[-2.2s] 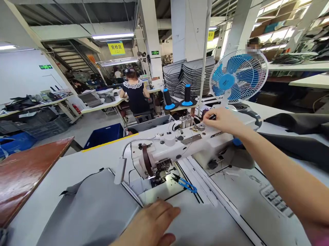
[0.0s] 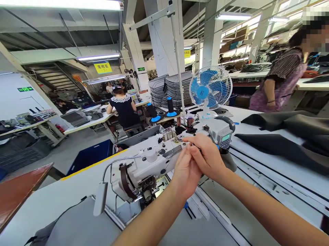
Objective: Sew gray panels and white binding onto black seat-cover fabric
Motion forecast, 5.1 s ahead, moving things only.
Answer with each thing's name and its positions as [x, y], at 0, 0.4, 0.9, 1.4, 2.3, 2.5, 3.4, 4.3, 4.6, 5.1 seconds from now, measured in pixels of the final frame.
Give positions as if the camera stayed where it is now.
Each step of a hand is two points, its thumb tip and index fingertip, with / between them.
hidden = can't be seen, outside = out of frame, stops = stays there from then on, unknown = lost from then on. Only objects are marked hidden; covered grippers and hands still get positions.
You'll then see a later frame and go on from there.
small metal bobbin with black thread: [188, 154] [189, 167] [176, 211] [180, 213] [179, 206] [175, 209] outside outside outside outside
blue thread snips: [186, 204] [186, 204] [186, 204] [186, 204] [186, 204] [186, 204] [186, 204] [186, 204] [167, 197] [200, 146]
left hand: [192, 145]/[197, 143] [188, 167]/[188, 158] [178, 213]/[180, 203] [186, 219]/[188, 203] [178, 206]/[182, 196] [176, 211]/[181, 198] outside/[194, 242] outside/[192, 243] outside outside
right hand: [190, 146]/[182, 142] [194, 140]/[185, 134] [182, 135]/[183, 138] [183, 132]/[185, 136] [182, 130]/[184, 133] [181, 138]/[181, 140] [192, 113]/[194, 114] [201, 134]/[201, 127] [170, 199]/[166, 199] [206, 154]/[206, 140]

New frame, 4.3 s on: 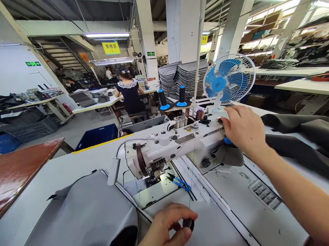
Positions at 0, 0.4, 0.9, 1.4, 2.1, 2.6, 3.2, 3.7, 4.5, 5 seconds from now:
small metal bobbin with black thread: [188, 224] [195, 234] [209, 242] [184, 222] [149, 222] hidden hidden hidden hidden hidden
blue thread snips: [180, 182] [173, 180] [215, 136] [214, 153] [228, 188] stops
left hand: [194, 233]/[198, 218] [199, 243]/[208, 226] outside/[226, 234] [188, 228]/[192, 212] [153, 226]/[158, 210] [153, 210]/[157, 201] [152, 197]/[151, 180] [151, 194]/[152, 182] [150, 196]/[152, 182] [149, 196]/[154, 182]
right hand: [216, 124]/[217, 118] [175, 181]/[171, 181] [219, 145]/[220, 131] [215, 159]/[214, 148] [155, 206]/[159, 216] [158, 206]/[157, 213] [158, 180]/[161, 183] [162, 181]/[160, 181] [173, 188]/[171, 186] [182, 192]/[180, 194]

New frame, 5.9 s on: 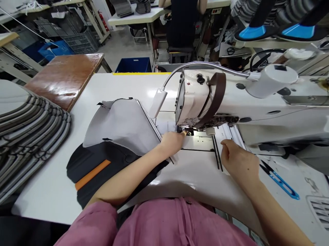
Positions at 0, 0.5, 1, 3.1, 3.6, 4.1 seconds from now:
blue thread snips: [281, 180] [281, 180] [281, 180] [281, 180] [281, 180] [273, 170]
left hand: [177, 139]/[184, 131] [179, 138]/[185, 132] [184, 146]/[187, 145] [182, 160]/[178, 161] [189, 159]/[183, 160] [195, 167]/[189, 172]
right hand: [227, 147]/[224, 145] [232, 152]/[228, 149] [196, 171]/[192, 172] [223, 148]/[221, 151] [196, 143]/[195, 134] [278, 178]/[278, 169]

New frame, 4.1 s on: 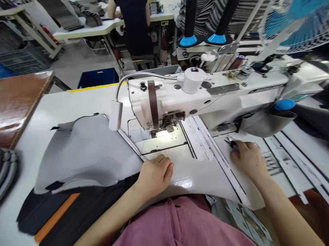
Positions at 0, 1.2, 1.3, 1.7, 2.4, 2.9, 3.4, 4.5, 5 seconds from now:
blue thread snips: [232, 144] [242, 148] stops
black and gray seat cover with orange stripe: [80, 178] [85, 173] [84, 176] [81, 164] [109, 144] [111, 144] [109, 143] [107, 148] [111, 159]
left hand: [170, 164]/[168, 170] [134, 149]/[122, 140] [132, 151]/[122, 141] [129, 148]/[128, 136] [148, 134]/[150, 128] [149, 133]/[148, 124] [153, 147]/[154, 138] [152, 146]/[155, 141] [155, 143]/[156, 142]
right hand: [237, 150]/[236, 142] [213, 148]/[215, 142] [185, 161]/[183, 157] [141, 176]/[135, 165] [157, 160]/[154, 151] [159, 161]/[155, 149] [164, 177]/[161, 174] [132, 181]/[124, 177] [152, 171]/[149, 165]

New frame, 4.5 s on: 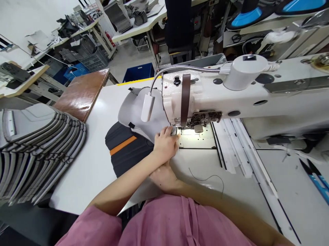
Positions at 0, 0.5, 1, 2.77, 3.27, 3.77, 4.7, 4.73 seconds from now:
black and gray seat cover with orange stripe: [138, 135] [139, 145] [142, 142] [141, 132] [144, 130] [119, 149] [116, 150] [115, 151]
left hand: [175, 142]/[179, 137] [179, 140]/[180, 139] [176, 135]/[179, 134] [176, 124]/[174, 112] [176, 120]/[174, 113] [151, 144]/[153, 138] [150, 155]/[148, 154] [148, 153]/[147, 154]
right hand: [153, 168]/[147, 162] [172, 166]/[170, 159] [172, 159]/[169, 151] [175, 170]/[167, 164] unknown

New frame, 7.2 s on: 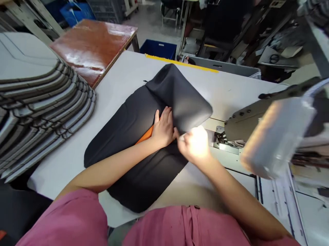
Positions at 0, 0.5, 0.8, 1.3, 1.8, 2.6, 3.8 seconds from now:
black and gray seat cover with orange stripe: [149, 135] [158, 134] [155, 129] [157, 129] [165, 132] [168, 131] [173, 132]
right hand: [178, 132]/[178, 137] [163, 157]/[163, 158] [150, 151]/[156, 145] [191, 167]/[184, 157] [202, 160]/[207, 164] [200, 172]/[198, 159] [212, 159]/[215, 149]

